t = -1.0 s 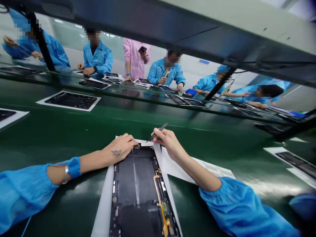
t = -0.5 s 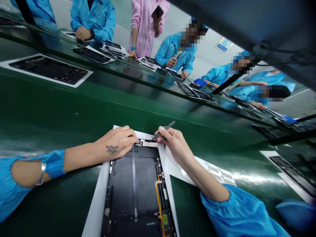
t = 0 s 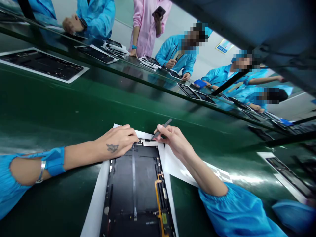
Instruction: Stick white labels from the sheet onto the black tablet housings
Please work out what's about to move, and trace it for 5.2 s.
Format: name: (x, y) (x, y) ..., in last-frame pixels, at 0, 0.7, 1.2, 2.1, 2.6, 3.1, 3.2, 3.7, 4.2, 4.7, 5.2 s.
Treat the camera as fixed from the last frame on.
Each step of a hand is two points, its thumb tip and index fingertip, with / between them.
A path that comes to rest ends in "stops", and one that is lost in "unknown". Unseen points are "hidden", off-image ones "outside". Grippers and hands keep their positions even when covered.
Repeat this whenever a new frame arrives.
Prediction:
black tweezers: (162, 129) (161, 129) (161, 129) (164, 132) (158, 139) (157, 143) (157, 143) (170, 137) (173, 136) (172, 137) (175, 134)
black tablet housing on white liner: (137, 191) (137, 190) (137, 191) (136, 187) (135, 187) (135, 187) (135, 187) (134, 186) (134, 184) stops
left hand: (132, 141)/(137, 143) (132, 140)/(136, 143) (133, 140)/(137, 143) (130, 140)/(139, 142) (130, 140)/(138, 142) (131, 140)/(138, 142) (131, 140)/(138, 142) (131, 140)/(139, 142) (130, 141)/(144, 144) (130, 140)/(144, 144) (136, 141)/(149, 142)
right hand: (157, 125)/(160, 139) (156, 124)/(159, 138) (155, 124)/(159, 138) (158, 126)/(156, 135) (151, 137)/(146, 141) (150, 142)/(145, 143) (150, 142)/(145, 143) (164, 135)/(158, 139) (170, 132)/(163, 138) (168, 133)/(163, 139) (173, 130)/(165, 134)

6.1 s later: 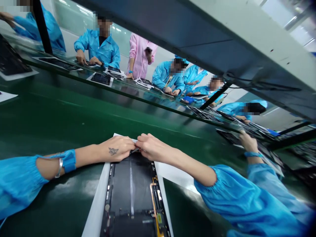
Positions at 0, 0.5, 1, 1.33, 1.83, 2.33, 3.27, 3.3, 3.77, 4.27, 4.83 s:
black tweezers: (140, 149) (155, 149) (155, 151) (148, 155) (145, 163) (161, 155) (192, 172) (191, 172) (161, 156) hidden hidden
black tablet housing on white liner: (133, 194) (134, 191) (134, 192) (134, 193) (131, 186) (129, 170) (126, 103) (126, 101) (111, 99) stops
black tablet housing on white liner: (196, 124) (196, 124) (196, 124) (196, 124) (196, 124) (196, 124) (196, 124) (196, 124) (196, 124) (183, 118) (179, 118)
left hand: (129, 149)/(131, 154) (129, 150)/(136, 153) (130, 150)/(137, 152) (130, 151)/(137, 153) (129, 144)/(136, 150) (128, 138)/(133, 136) unknown
right hand: (142, 149)/(140, 152) (152, 149)/(147, 151) (152, 151)/(147, 153) (147, 152)/(138, 151) (147, 157)/(139, 156) (160, 150)/(157, 154) (183, 156)/(177, 156) (182, 156)/(176, 156) (158, 149)/(156, 151) (170, 120)/(172, 118) (161, 118)/(162, 115)

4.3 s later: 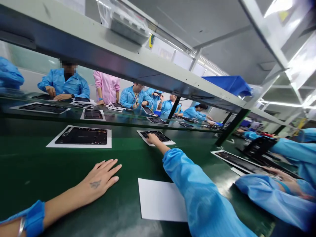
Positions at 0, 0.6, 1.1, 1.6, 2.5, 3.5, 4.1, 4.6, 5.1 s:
black tweezers: hidden hidden (180, 168) (234, 193) (205, 183) (210, 173) (133, 175) stops
black tablet housing on white liner: (156, 136) (152, 137) (126, 181) outside outside outside outside outside outside
small white label: hidden hidden hidden hidden hidden (187, 179) (121, 193) (121, 196) (121, 196)
left hand: (118, 178)/(122, 167) (116, 173)/(120, 163) (107, 195)/(115, 195) outside (193, 218)/(201, 209) (157, 188)/(160, 181) (100, 198)/(110, 197) (98, 201)/(110, 200) (98, 200)/(110, 200)
right hand: (145, 140)/(147, 137) (136, 141)/(137, 137) (164, 171)/(154, 172) (231, 192)/(219, 187) (201, 180)/(198, 186) (208, 171)/(196, 170) (127, 172)/(128, 178) (127, 174)/(129, 182) (127, 174)/(129, 182)

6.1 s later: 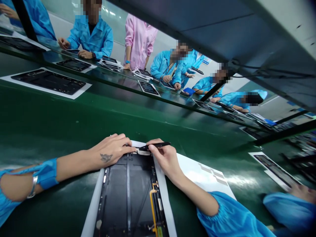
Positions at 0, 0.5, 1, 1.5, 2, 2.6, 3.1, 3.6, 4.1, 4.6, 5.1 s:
black tweezers: (155, 145) (151, 154) (162, 147) (165, 145) (165, 145) (169, 142) (143, 148) (140, 151) (151, 160) (155, 154) (147, 157)
right hand: (150, 144)/(147, 147) (144, 153)/(140, 154) (155, 146)/(151, 149) (161, 141)/(157, 147) (161, 142)/(158, 148) (166, 139)/(161, 142) (142, 149)/(140, 152) (142, 151)/(139, 153) (148, 159)/(141, 155) (151, 154)/(145, 156) (145, 155)/(137, 153)

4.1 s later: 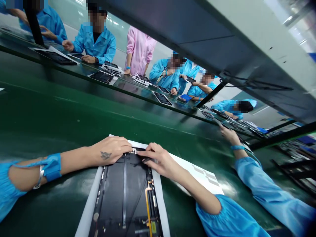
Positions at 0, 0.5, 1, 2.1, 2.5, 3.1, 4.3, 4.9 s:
black tweezers: (147, 159) (151, 154) (144, 157) (163, 170) (152, 171) (173, 112) (191, 147) (266, 198)
black tablet housing on white liner: (126, 196) (126, 197) (125, 195) (121, 97) (101, 94) stops
black tablet housing on white liner: (266, 173) (266, 173) (266, 173) (266, 173) (266, 173) (192, 118) (147, 133) (117, 173)
left hand: (123, 151)/(131, 153) (123, 150)/(131, 153) (123, 148)/(132, 152) (112, 81)/(109, 82) (115, 84)/(114, 78) (131, 135)/(136, 130) (134, 138)/(138, 143) (177, 203)/(183, 193)
right hand: (145, 159)/(138, 154) (147, 153)/(142, 156) (142, 155)/(134, 153) (161, 161)/(153, 162) (153, 164)/(146, 166) (169, 114)/(170, 113) (179, 142)/(171, 140) (262, 195)/(243, 186)

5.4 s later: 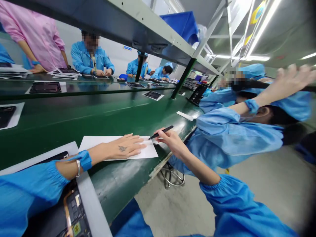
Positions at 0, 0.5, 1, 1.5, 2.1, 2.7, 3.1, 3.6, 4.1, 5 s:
black tweezers: (161, 132) (155, 134) (154, 133) (161, 128) (62, 142) (65, 142) (66, 142) (65, 143) (69, 143) (59, 161)
black tablet housing on white liner: (52, 201) (52, 201) (52, 201) (52, 201) (73, 214) (78, 212) (78, 213) (77, 214) (73, 214) (72, 215)
small white label: hidden hidden hidden (148, 136) (52, 165) (55, 165) (56, 165) (55, 165) (62, 163) (51, 167)
left hand: (141, 153)/(149, 149) (141, 155)/(149, 151) (140, 154)/(149, 152) (120, 141)/(127, 131) (32, 173)/(49, 169) (36, 176)/(52, 173) (37, 177)/(52, 173) (36, 176)/(52, 173) (35, 176)/(57, 168) (32, 176)/(51, 172)
right hand: (158, 131)/(154, 134) (150, 133)/(151, 138) (149, 133)/(150, 138) (158, 125)/(155, 129) (46, 142)/(65, 150) (52, 144)/(68, 151) (53, 144)/(69, 151) (51, 144)/(70, 152) (57, 145)/(71, 153) (48, 166)/(44, 170)

